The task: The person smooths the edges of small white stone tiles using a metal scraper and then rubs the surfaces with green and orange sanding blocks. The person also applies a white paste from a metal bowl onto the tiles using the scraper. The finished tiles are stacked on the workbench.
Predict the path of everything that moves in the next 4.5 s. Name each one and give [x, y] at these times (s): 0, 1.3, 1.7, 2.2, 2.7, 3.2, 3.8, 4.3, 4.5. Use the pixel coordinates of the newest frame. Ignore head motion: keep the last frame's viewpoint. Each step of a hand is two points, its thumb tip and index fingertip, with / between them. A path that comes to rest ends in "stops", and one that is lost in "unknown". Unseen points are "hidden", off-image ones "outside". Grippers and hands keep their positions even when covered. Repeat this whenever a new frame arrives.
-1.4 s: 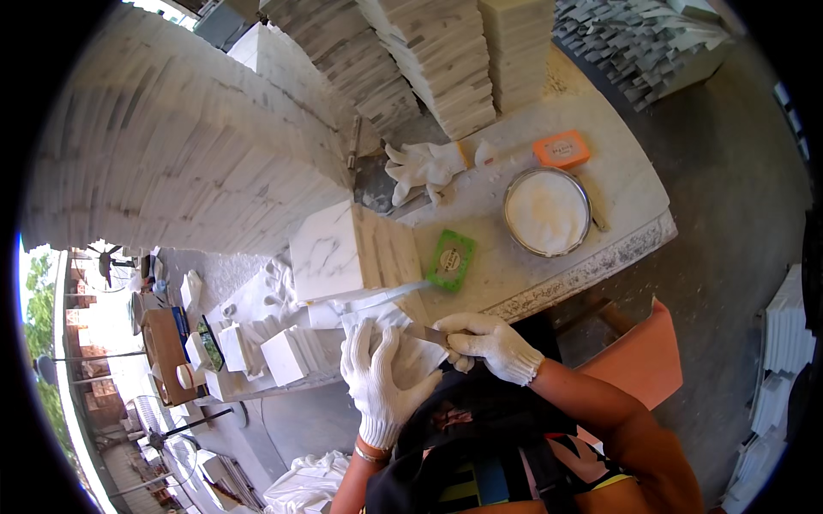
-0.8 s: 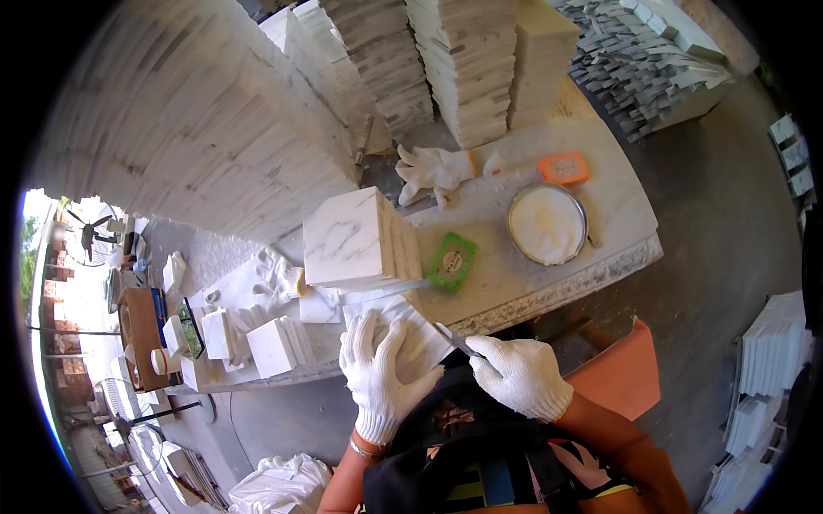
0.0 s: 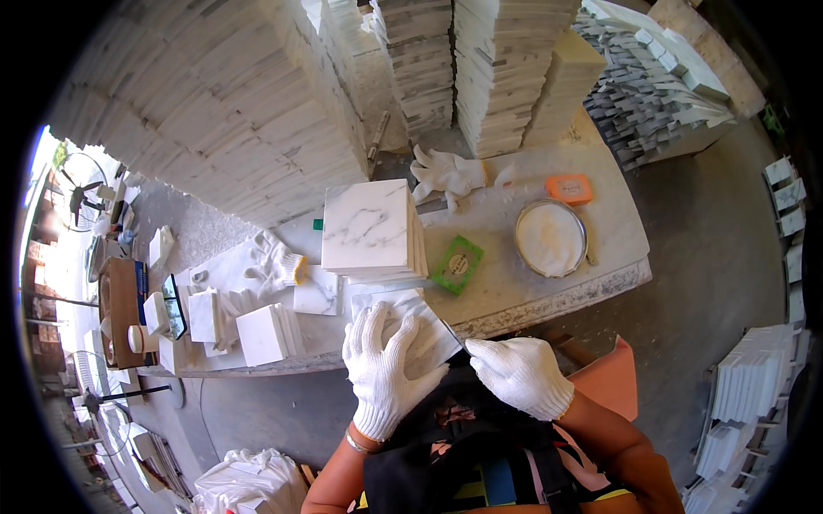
white marble tile with grey streaks: [422, 337] [393, 344] [393, 335] [395, 331] [399, 329] [397, 332] [398, 330] [390, 335] [401, 332]
metal scraper: [458, 339] [462, 314] [390, 344] [401, 334] [403, 321] [397, 338] [397, 323] [382, 340] [423, 313]
left hand: [435, 371]/[412, 324] [392, 365]/[387, 335] [397, 345]/[389, 325] [394, 342]/[391, 325] [392, 345]/[387, 324] [393, 344]/[391, 325] [393, 346]/[391, 328] [402, 347]/[395, 328] [401, 350]/[396, 328]
right hand: [477, 364]/[472, 345] [488, 328]/[474, 305] [428, 326]/[398, 319] [441, 326]/[410, 315] [445, 324]/[421, 303] [436, 325]/[403, 315] [439, 336]/[416, 313] [421, 350]/[400, 331] [454, 340]/[441, 311]

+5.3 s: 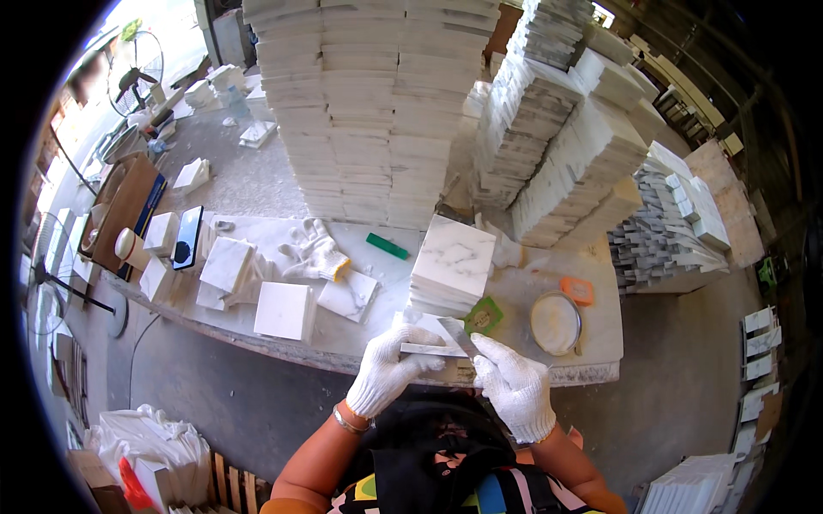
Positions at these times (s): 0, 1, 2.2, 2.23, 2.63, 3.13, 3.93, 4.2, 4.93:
metal scraper: [462, 337] [491, 355] [457, 359] [457, 359] [465, 364] [466, 364] [454, 351] [457, 372] [443, 381]
left hand: [430, 363]/[437, 346] [448, 349]/[451, 311] [433, 393]/[426, 334] stops
right hand: [480, 362]/[480, 337] [513, 368]/[508, 354] [478, 376]/[472, 356] [478, 377]/[473, 356] [476, 382]/[471, 358] [480, 381]/[474, 360] [476, 370]/[467, 351] [479, 382]/[469, 365] [466, 393]/[457, 376]

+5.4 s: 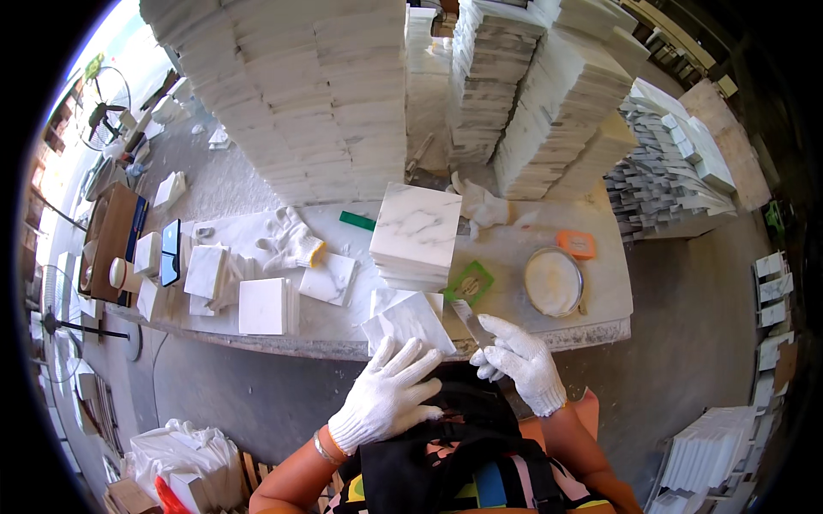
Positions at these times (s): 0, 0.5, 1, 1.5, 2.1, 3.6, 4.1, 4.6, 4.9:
white marble tile with grey streaks: [415, 329] [413, 327] [413, 327] [413, 327] [411, 337] [416, 350] [421, 349] [414, 347] [415, 344]
metal scraper: [472, 324] [459, 347] [448, 344] [461, 345] [486, 325] [530, 310] [564, 299] [557, 300] [559, 305]
left hand: [435, 412]/[436, 372] [448, 351]/[436, 315] [460, 366]/[462, 349] [462, 364]/[462, 351] [406, 355]/[401, 334] [374, 325]/[388, 327] [393, 329]/[409, 322] [408, 329]/[397, 297] [409, 325]/[388, 283]
right hand: [493, 352]/[482, 323] [478, 376]/[475, 328] [474, 373]/[474, 323] [482, 366]/[479, 319] [500, 357]/[500, 317] [543, 324]/[536, 321] [576, 308]/[577, 300] [554, 304]/[558, 286] [488, 302]/[475, 274]

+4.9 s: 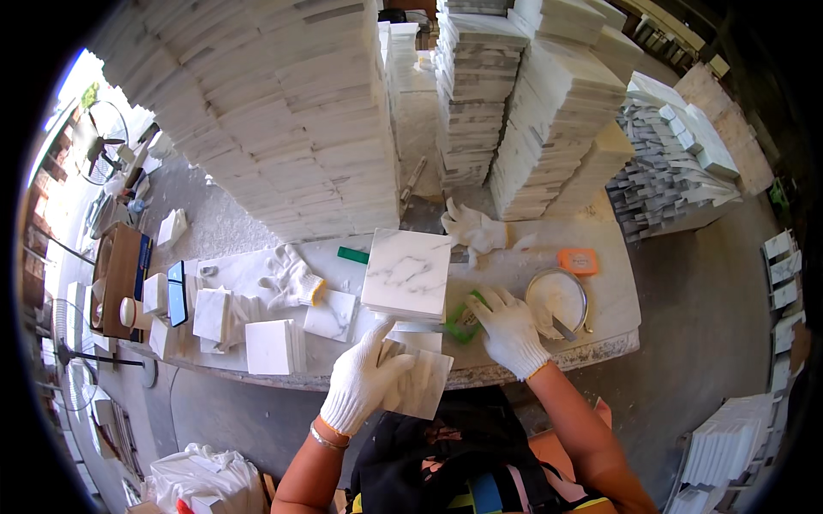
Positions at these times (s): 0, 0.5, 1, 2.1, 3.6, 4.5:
white marble tile with grey streaks: [415, 382] [417, 372] [434, 377] stops
green sanding block: [465, 317] [474, 326] [482, 375] [470, 368] [472, 372] [471, 364]
left hand: [409, 364]/[386, 323] [440, 410]/[410, 357] [430, 417]/[440, 369] [439, 414]/[440, 365] stops
right hand: [490, 329]/[475, 303] [486, 340]/[483, 308] [489, 378]/[481, 343] [473, 384]/[484, 340] [476, 387]/[486, 342] [472, 380]/[483, 336]

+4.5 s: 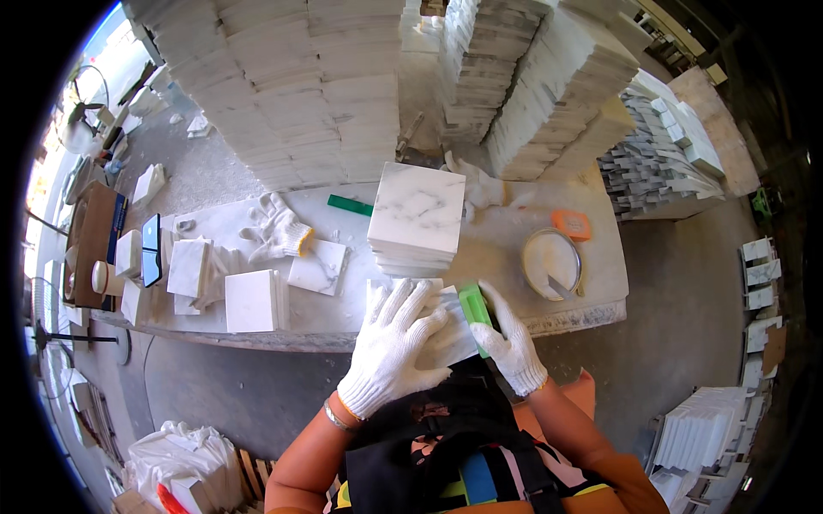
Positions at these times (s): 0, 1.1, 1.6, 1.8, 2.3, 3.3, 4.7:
right hand: [474, 334]/[483, 289] [490, 321]/[487, 290] [472, 334]/[498, 290] [474, 326]/[497, 287] [481, 312]/[492, 282] [467, 341]/[495, 292] [469, 340]/[497, 292]

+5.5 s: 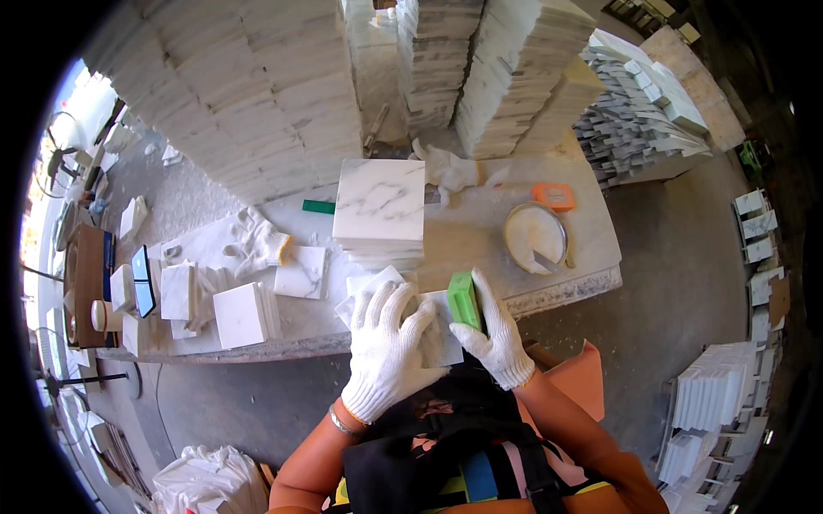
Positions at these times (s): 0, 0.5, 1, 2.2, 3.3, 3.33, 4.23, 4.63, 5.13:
white marble tile with grey streaks: [430, 329] [425, 329] [423, 330] [422, 334] [470, 347] [471, 349] [478, 344] [495, 318] [494, 323]
green sanding block: [464, 303] [457, 275] [457, 253] stops
left hand: [438, 361]/[431, 309] [439, 368]/[430, 308] [440, 366]/[425, 301] [397, 333]/[375, 288] [454, 347]/[461, 330] [455, 348]/[462, 329] [455, 323]/[471, 317] [430, 303]/[465, 298] [463, 334]/[478, 318]
right hand: [453, 337]/[478, 279] [457, 287]/[470, 248] [437, 333]/[454, 269] [450, 334]/[447, 338] [472, 332]/[507, 262] [468, 332]/[502, 261] [503, 314]/[493, 297] [533, 300]/[517, 285] [537, 332]/[527, 313]

